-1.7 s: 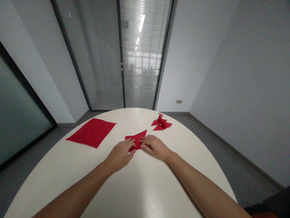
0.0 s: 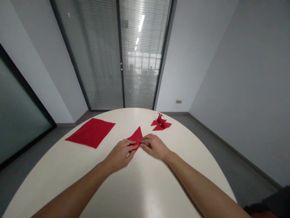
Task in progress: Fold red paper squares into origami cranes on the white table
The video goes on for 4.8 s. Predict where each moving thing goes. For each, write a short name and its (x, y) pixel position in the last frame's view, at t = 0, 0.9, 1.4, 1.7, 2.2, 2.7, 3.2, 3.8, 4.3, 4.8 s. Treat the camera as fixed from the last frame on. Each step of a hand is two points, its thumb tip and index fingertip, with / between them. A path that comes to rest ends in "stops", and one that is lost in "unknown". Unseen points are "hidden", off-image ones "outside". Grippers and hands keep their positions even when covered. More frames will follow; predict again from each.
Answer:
left hand: (134, 150)/(140, 146) (135, 156)/(141, 156) (136, 155)/(138, 155) (136, 154)/(137, 151) (134, 150)/(134, 151) (131, 150)/(134, 152) (132, 152)/(138, 148) (134, 153)/(140, 149) (129, 153)/(139, 146) (131, 156)/(137, 149)
right hand: (142, 145)/(138, 144) (144, 147)/(138, 136) (141, 150)/(140, 151) (141, 148)/(139, 149) (141, 149)/(139, 148) (142, 147)/(138, 147) (146, 143)/(140, 142) (143, 144)/(139, 144) (141, 155)/(135, 145) (146, 150)/(135, 145)

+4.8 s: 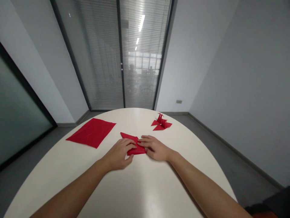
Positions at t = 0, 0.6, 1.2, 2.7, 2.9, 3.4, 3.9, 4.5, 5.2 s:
left hand: (132, 155)/(138, 149) (131, 155)/(139, 145) (135, 151)/(138, 146) (133, 147)/(137, 146) (133, 149)/(137, 147) (130, 146)/(135, 146) (135, 152)/(136, 145) (137, 157)/(137, 145) (135, 151)/(138, 142)
right hand: (147, 150)/(136, 145) (150, 149)/(137, 146) (143, 150)/(142, 151) (145, 147)/(139, 148) (145, 149)/(138, 149) (146, 154)/(136, 152) (146, 151)/(137, 148) (141, 152)/(138, 149) (140, 153)/(137, 140)

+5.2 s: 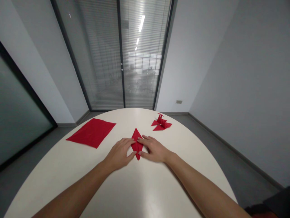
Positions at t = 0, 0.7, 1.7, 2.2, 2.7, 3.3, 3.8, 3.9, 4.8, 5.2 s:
partly folded red origami paper: (137, 144) (137, 145) (137, 146) (137, 148) (138, 149) (140, 145) (141, 145) (141, 146) (142, 152) (142, 152)
left hand: (134, 152)/(137, 143) (134, 148)/(136, 142) (130, 146)/(133, 143) (131, 143)/(131, 143) (132, 141)/(130, 143) (131, 140)/(132, 140) (131, 143)/(133, 142) (133, 144)/(133, 141) (134, 146)/(136, 145) (134, 146)/(136, 147)
right hand: (140, 153)/(136, 140) (142, 148)/(139, 141) (146, 144)/(145, 145) (143, 142)/(144, 142) (142, 143)/(144, 144) (145, 140)/(145, 138) (146, 139)/(145, 139) (145, 139)/(145, 139) (146, 138)/(141, 136) (146, 135)/(144, 133)

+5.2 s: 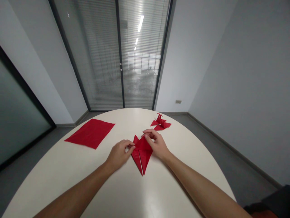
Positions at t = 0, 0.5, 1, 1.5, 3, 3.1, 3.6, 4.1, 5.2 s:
left hand: (133, 147)/(135, 147) (134, 148)/(136, 149) (134, 148)/(135, 150) (134, 147)/(134, 149) (132, 145)/(133, 146) (132, 145)/(133, 145) (133, 148)/(134, 149) (131, 145)/(132, 145) (132, 145)/(134, 135)
right hand: (145, 136)/(143, 134) (143, 137)/(142, 135) (147, 131)/(146, 132) (145, 133)/(144, 133) (146, 142)/(143, 140) (145, 142)/(144, 141) (143, 140)/(143, 140) (145, 136)/(144, 137) (139, 142)/(139, 141)

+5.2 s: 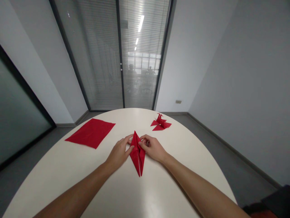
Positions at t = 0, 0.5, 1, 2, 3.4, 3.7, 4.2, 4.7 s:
partly folded red origami paper: (138, 152) (138, 144) (139, 143) (136, 147) (137, 144) (136, 145) stops
left hand: (132, 146)/(134, 135) (133, 148)/(136, 144) (135, 151)/(140, 142) (130, 149)/(134, 145) (133, 150)/(137, 145) (132, 150)/(138, 144) (131, 150)/(137, 146) (132, 147)/(135, 146)
right hand: (139, 143)/(139, 141) (143, 139)/(144, 140) (145, 136)/(145, 139) (146, 142)/(146, 144) (139, 152)/(138, 139) (140, 150)/(135, 144) (140, 149)/(135, 149) (140, 149)/(136, 148)

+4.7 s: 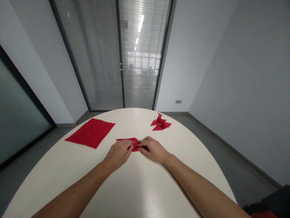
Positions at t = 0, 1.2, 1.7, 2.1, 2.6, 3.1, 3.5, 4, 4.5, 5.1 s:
left hand: (132, 146)/(135, 145) (128, 150)/(134, 150) (134, 150)/(134, 146) (133, 151)/(136, 146) (133, 155)/(138, 146) (132, 160)/(138, 146) (132, 161)/(141, 149) (133, 164)/(141, 149) (138, 165)/(141, 150) (136, 156)/(136, 150)
right hand: (140, 148)/(135, 147) (147, 148)/(139, 149) (146, 152)/(138, 155) (145, 149)/(137, 148) (145, 149)/(138, 149) (144, 148)/(138, 149) (142, 146)/(139, 143) (142, 144)/(141, 145) (145, 149)/(140, 148) (142, 151)/(136, 146)

